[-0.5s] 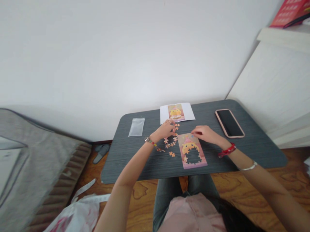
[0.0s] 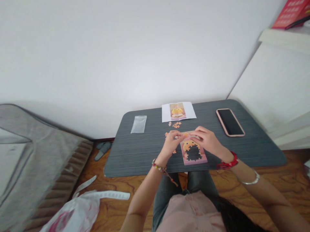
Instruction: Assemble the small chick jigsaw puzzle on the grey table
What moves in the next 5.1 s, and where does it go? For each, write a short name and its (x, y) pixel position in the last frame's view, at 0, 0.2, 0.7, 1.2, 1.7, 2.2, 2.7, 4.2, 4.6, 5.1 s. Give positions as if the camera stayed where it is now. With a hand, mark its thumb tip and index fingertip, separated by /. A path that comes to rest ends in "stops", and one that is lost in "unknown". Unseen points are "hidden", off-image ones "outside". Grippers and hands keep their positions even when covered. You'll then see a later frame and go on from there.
yellow-orange jigsaw piece: (187, 135) (190, 137) (191, 133) (184, 120) (185, 123) (196, 145) stops
left hand: (184, 137)/(184, 138) (188, 138)/(188, 141) (188, 136)/(189, 132) (183, 123)/(184, 120) (184, 125)/(185, 122) (194, 147)/(195, 145) (193, 147)/(194, 146) (193, 149)/(196, 147) (172, 151)/(174, 147) (170, 151)/(173, 150)
right hand: (191, 138)/(189, 137) (194, 140)/(191, 138) (195, 136)/(192, 134) (187, 122)/(185, 120) (188, 125)/(186, 122) (199, 146)/(196, 145) (199, 148)/(197, 147) (201, 149)/(198, 148) (201, 155)/(198, 157) (174, 153)/(176, 153)

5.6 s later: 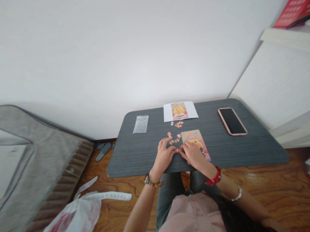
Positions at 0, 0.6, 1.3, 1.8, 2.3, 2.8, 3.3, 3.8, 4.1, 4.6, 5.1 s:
orange jigsaw piece: (178, 150) (194, 136) (191, 127) (191, 132) (194, 147) stops
left hand: (175, 150)/(176, 150) (190, 137)/(190, 137) (188, 127)/(187, 127) (188, 132)/(188, 133) (191, 147)/(192, 148) (191, 146)/(192, 148) (192, 146)/(193, 148) (191, 152)/(195, 148) (188, 151)/(195, 147) (183, 146)/(185, 138) (184, 143)/(183, 136)
right hand: (181, 150)/(181, 152) (198, 139)/(196, 138) (195, 127)/(194, 128) (195, 132)/(194, 133) (198, 147)/(196, 148) (198, 146)/(198, 147) (197, 146)/(197, 147) (201, 151)/(196, 150) (202, 149)/(196, 149) (202, 144)/(196, 134) (201, 141)/(196, 132)

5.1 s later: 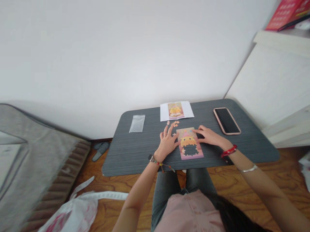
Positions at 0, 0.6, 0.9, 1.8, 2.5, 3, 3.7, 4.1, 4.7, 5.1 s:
orange and pink jigsaw piece: (177, 122) (177, 122) (177, 122) (177, 122) (177, 123) (186, 125) stops
yellow-orange jigsaw piece: (175, 125) (175, 125) (175, 125) (175, 125) (175, 125) (175, 125) (176, 125) (193, 136) (193, 143) (193, 145)
left hand: (179, 143)/(179, 135) (179, 142)/(179, 135) (175, 139)/(176, 132) (162, 141)/(162, 138) (158, 139)/(159, 135) (161, 140)/(162, 137) (162, 139)/(163, 136) (176, 144)/(177, 140) (190, 145)/(191, 146) (190, 145)/(191, 147)
right hand: (197, 140)/(192, 131) (196, 140)/(191, 130) (202, 136)/(198, 125) (201, 139)/(197, 135) (179, 123)/(178, 124) (186, 125)/(187, 126) (178, 126)/(179, 126) (193, 139)/(193, 138) (194, 145)/(197, 146) (196, 145)/(196, 145)

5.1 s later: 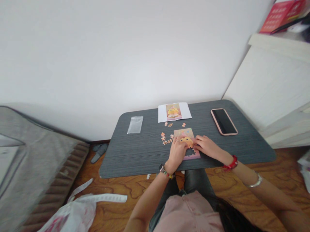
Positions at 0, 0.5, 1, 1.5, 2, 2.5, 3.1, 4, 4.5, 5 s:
left hand: (187, 146)/(188, 148) (188, 146)/(189, 148) (188, 145)/(189, 147) (188, 146)/(189, 147) (187, 147)/(190, 147) (187, 149)/(191, 148) (183, 146)/(187, 145) (159, 144)/(160, 140) (161, 140)/(161, 138) (160, 143)/(160, 141)
right hand: (193, 146)/(194, 146) (194, 146)/(194, 147) (194, 146)/(195, 147) (194, 148)/(193, 149) (194, 148)/(194, 150) (195, 149)/(194, 150) (196, 149)/(194, 149) (197, 138)/(194, 139) (192, 129)/(189, 129) (186, 125)/(186, 126)

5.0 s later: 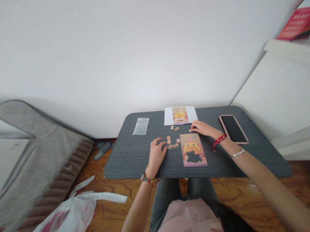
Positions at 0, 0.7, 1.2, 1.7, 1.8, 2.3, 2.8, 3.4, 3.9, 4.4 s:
orange and pink jigsaw piece: (191, 130) (188, 132) (187, 132) (189, 152) stops
left hand: (165, 147)/(166, 144) (186, 134)/(187, 134) (183, 133)/(184, 133) (185, 151)/(187, 152) (185, 153)/(187, 154) (185, 154)/(187, 155) (186, 155)/(188, 156) (186, 156)/(188, 155) (186, 157)/(189, 154) (178, 152)/(180, 149)
right hand: (192, 129)/(192, 131) (190, 134)/(191, 133) (191, 133)/(190, 134) (193, 152)/(192, 153) (193, 154)/(192, 154) (192, 153)/(190, 153) (192, 153)/(192, 153) (193, 154)/(192, 155) (195, 157)/(189, 154) (209, 154)/(204, 153)

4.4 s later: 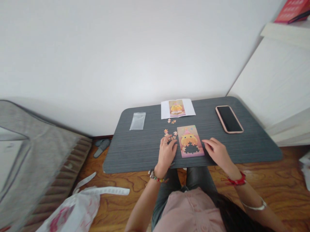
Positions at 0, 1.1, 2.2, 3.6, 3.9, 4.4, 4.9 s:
pink-orange jigsaw piece: (166, 131) (165, 130) (165, 129) (183, 127) (183, 125) (186, 128) (190, 144)
left hand: (175, 145)/(177, 141) (166, 131)/(167, 131) (166, 131)/(165, 132) (181, 129)/(182, 128) (182, 129)/(182, 126) (184, 131)/(184, 130) (190, 145)/(189, 143)
right hand: (206, 144)/(201, 144) (197, 150)/(192, 151) (200, 149)/(195, 149) (185, 130)/(184, 129) (186, 129)/(184, 128) (189, 132)/(187, 130) (193, 146)/(190, 144)

